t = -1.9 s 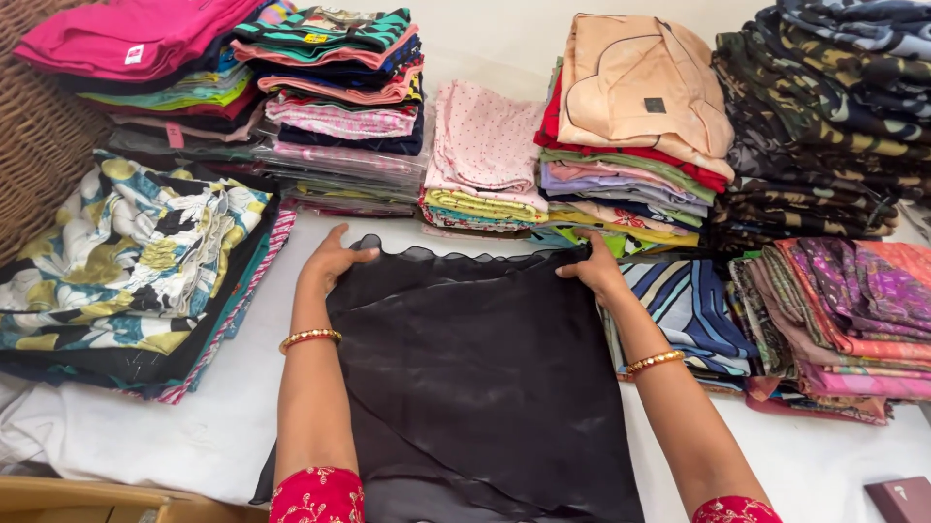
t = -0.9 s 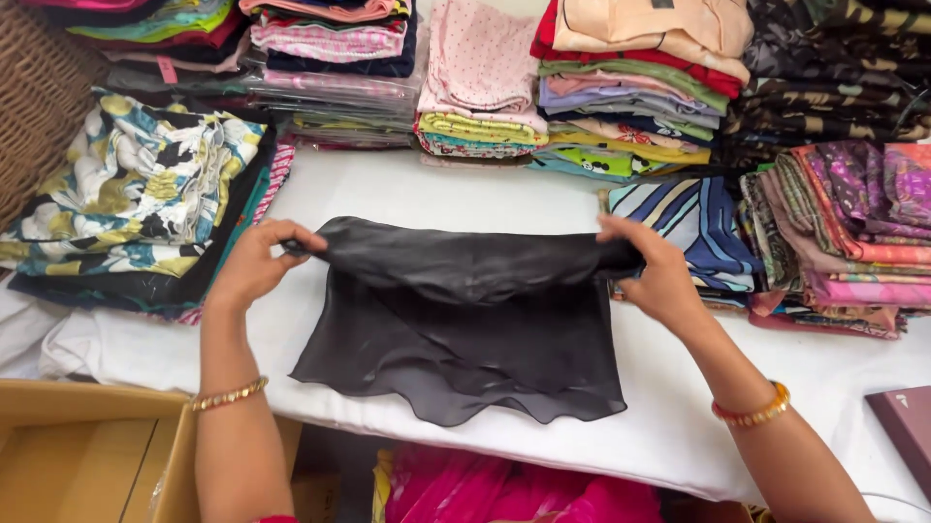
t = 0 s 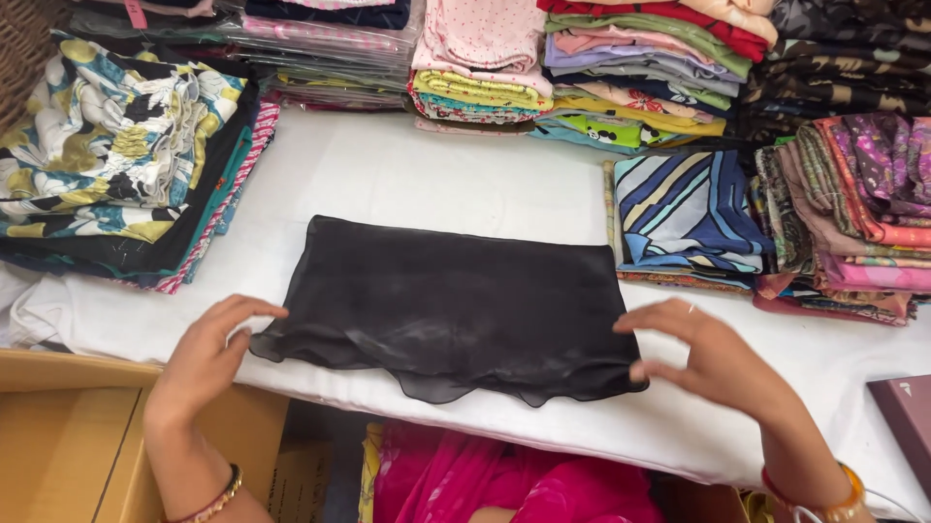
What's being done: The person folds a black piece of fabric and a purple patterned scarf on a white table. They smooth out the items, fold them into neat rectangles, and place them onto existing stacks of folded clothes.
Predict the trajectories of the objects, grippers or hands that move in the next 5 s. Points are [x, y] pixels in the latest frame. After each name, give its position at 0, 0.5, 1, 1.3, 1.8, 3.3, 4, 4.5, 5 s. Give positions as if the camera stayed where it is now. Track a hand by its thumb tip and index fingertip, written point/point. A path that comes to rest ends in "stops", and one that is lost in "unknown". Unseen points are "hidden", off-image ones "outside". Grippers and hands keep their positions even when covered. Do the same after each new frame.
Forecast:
black sheer fabric: [454, 309] [464, 304] [458, 308] [459, 310] [449, 240] [513, 242] [514, 246] [485, 246] [488, 234]
left hand: [254, 337]/[282, 313] [329, 282]/[295, 246] [335, 287]/[313, 266] [335, 306]/[319, 244] [302, 223]/[301, 191] [514, 268]/[526, 197] [496, 283]/[516, 219] [487, 259]/[500, 205] [475, 203]/[457, 158]
right hand: [629, 371]/[614, 326] [573, 290]/[565, 227] [586, 303]/[600, 221] [584, 338]/[580, 258] [593, 254]/[582, 193] [574, 270]/[586, 229] [569, 275]/[591, 210] [505, 241]/[502, 155] [441, 279]/[416, 211]

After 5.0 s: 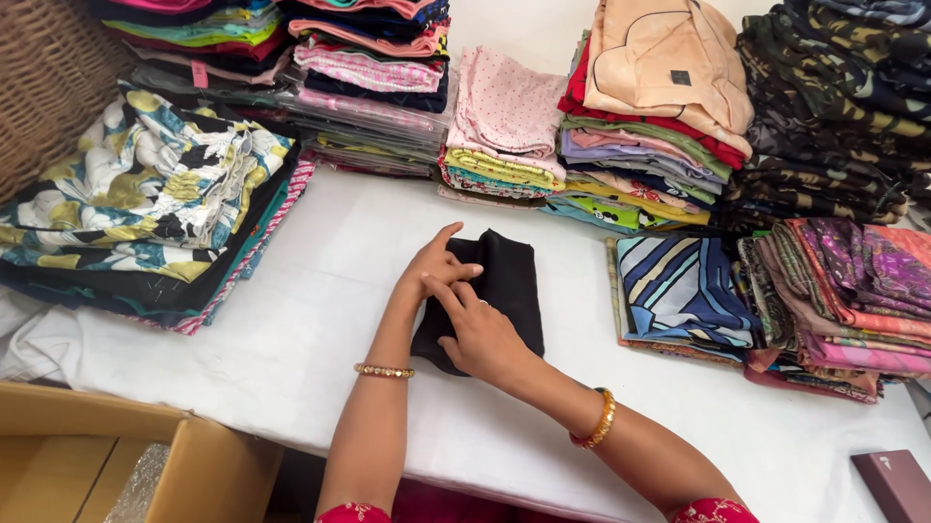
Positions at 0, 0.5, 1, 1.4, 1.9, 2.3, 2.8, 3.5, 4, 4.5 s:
black sheer fabric: [492, 298] [506, 295] [494, 306] [486, 311] [464, 303] [456, 307] [445, 308] [481, 290] [488, 295] [487, 295]
left hand: [478, 268]/[462, 225] [494, 278]/[498, 236] [484, 291]/[498, 256] [504, 289]/[480, 295] [452, 283]/[444, 274] [446, 269]/[449, 257] [429, 287]/[436, 254] [462, 277]/[468, 246] [463, 297]/[461, 250] [450, 307]/[463, 253]
right hand: [449, 340]/[433, 272] [466, 323]/[467, 287] [553, 274]/[553, 258] [506, 301]/[513, 264] [470, 310]/[471, 260] [447, 331]/[439, 280] [443, 324]/[437, 285] [510, 302]/[520, 249] [596, 320]/[602, 275] [621, 311]/[607, 280]

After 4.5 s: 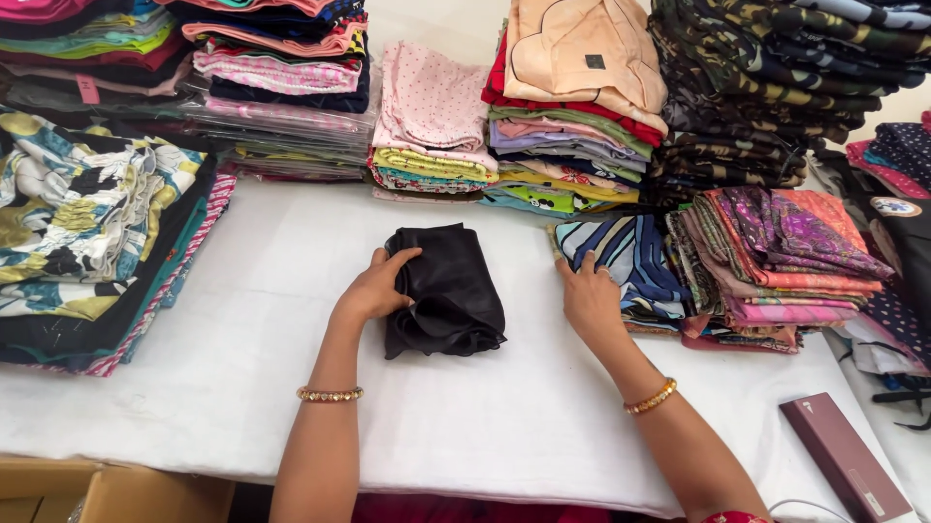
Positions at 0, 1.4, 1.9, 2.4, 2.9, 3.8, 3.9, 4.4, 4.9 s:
black sheer fabric: [445, 291] [421, 334] [423, 344] [440, 341] [443, 338] [562, 365] [579, 365] [568, 397] [568, 397]
bundle of folded multicolored scarves: [623, 269] [417, 212] [439, 264] [437, 265] [428, 257] [494, 271] [503, 273] [525, 283] [538, 311]
small folded lavender patterned scarf: hidden [323, 274] [361, 287] [356, 287] [348, 297] [410, 297] stops
left hand: [409, 307]/[417, 250] [422, 301]/[419, 248] [424, 285]/[420, 251] [384, 272]/[387, 261] [399, 302]/[400, 257] [482, 328]/[482, 266] [466, 320]/[476, 264] [406, 302]/[433, 284] [346, 295]/[344, 267]
right hand: [577, 291]/[561, 262] [481, 218]/[480, 193] [484, 269]/[485, 242] [480, 284]/[476, 249] [466, 251]/[461, 215] [485, 290]/[479, 255] [486, 288]/[482, 252] [481, 291]/[479, 252] [477, 301]/[473, 257]

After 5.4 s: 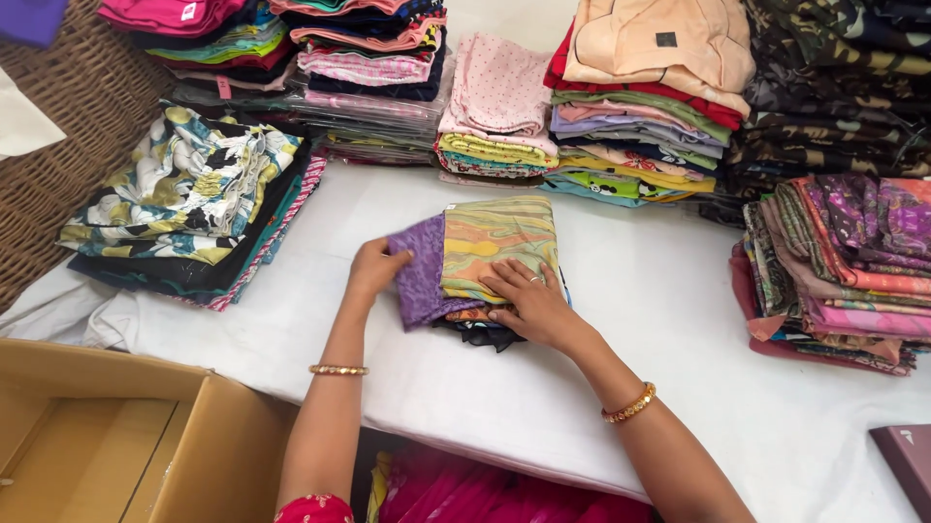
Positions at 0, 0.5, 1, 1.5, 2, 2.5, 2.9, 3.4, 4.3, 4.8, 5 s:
black sheer fabric: [487, 336] [487, 336] [487, 336] [487, 336] [487, 336] [487, 336] [487, 336] [487, 336] [514, 327] [557, 330] [698, 314]
bundle of folded multicolored scarves: [498, 254] [498, 254] [498, 254] [498, 254] [498, 254] [498, 254] [498, 254] [502, 268] [508, 266] [543, 264] [645, 237]
small folded lavender patterned scarf: [420, 270] [412, 259] [435, 174] [510, 181] [493, 246] [490, 245] [488, 243] [511, 254] [514, 254] [519, 253] [582, 235]
left hand: [415, 265]/[401, 259] [391, 254]/[386, 220] [407, 167]/[399, 124] [491, 165]/[491, 124] [471, 263]/[470, 229] [449, 269]/[435, 242] [460, 275]/[436, 240] [476, 305]/[466, 307] [465, 260]/[464, 266] [496, 282]/[488, 256] [556, 264]/[548, 228]
right hand: [490, 315]/[483, 278] [490, 317]/[484, 280] [488, 302]/[485, 271] [510, 300]/[502, 292] [515, 305]/[512, 295] [552, 262]/[547, 239] [539, 258]/[516, 253] [565, 259]/[539, 247] [534, 256]/[553, 231] [543, 271]/[556, 220] [609, 266]/[630, 196]

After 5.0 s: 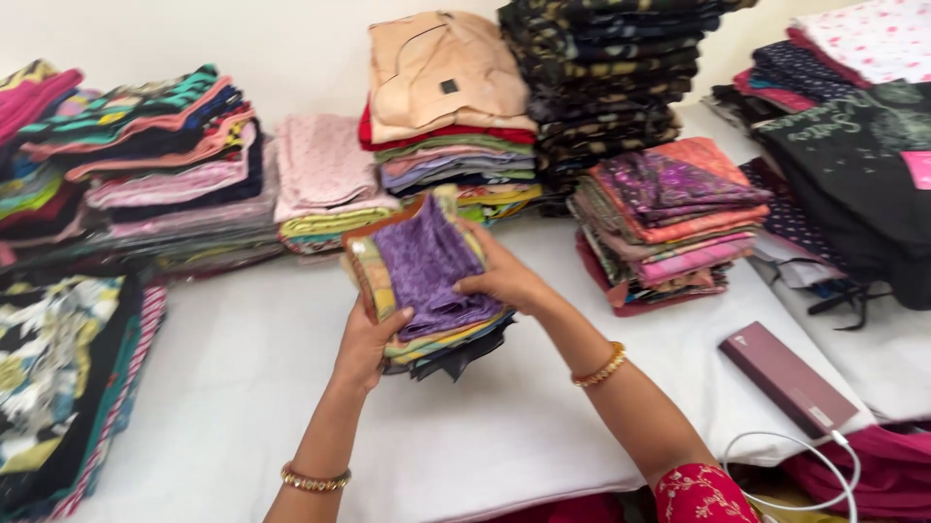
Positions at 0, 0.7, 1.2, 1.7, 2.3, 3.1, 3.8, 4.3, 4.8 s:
black sheer fabric: [458, 357] [540, 326] [503, 361] [498, 356] [501, 350] [506, 336] [579, 239] hidden hidden
bundle of folded multicolored scarves: [426, 288] [508, 294] [500, 325] [500, 323] [501, 320] [508, 312] [549, 228] [691, 171] [675, 183]
small folded lavender patterned scarf: [432, 270] [501, 299] [502, 328] [504, 327] [506, 326] [515, 315] [553, 239] [694, 165] [676, 183]
left hand: [412, 310]/[397, 278] [472, 324]/[468, 298] [467, 352]/[457, 324] [469, 353]/[459, 326] [471, 352]/[458, 324] [481, 347]/[470, 320] [506, 267]/[499, 235] [632, 165]/[653, 117] [617, 161]/[648, 122]
right hand: [459, 293]/[453, 225] [528, 316]/[539, 248] [692, 216]/[688, 186] [700, 180]/[701, 173] [709, 170]/[710, 163] [543, 328]/[561, 281] [568, 271]/[597, 200] [672, 197]/[739, 166] [672, 240]/[728, 202]

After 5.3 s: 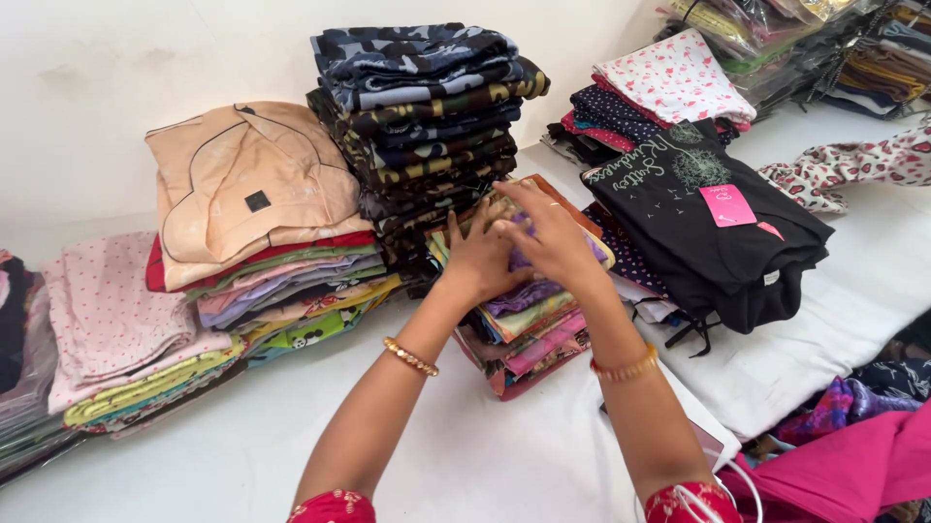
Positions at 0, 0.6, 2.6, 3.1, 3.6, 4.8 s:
bundle of folded multicolored scarves: [524, 269] [522, 279] [528, 245] stops
small folded lavender patterned scarf: [527, 269] [528, 284] [532, 240] stops
left hand: [535, 270]/[524, 218] [540, 293]/[517, 239] [411, 478]/[407, 417] [417, 476]/[414, 417] [416, 476]/[414, 419] [315, 411]/[316, 386]
right hand: [507, 229]/[508, 193] [509, 243]/[512, 213] unknown

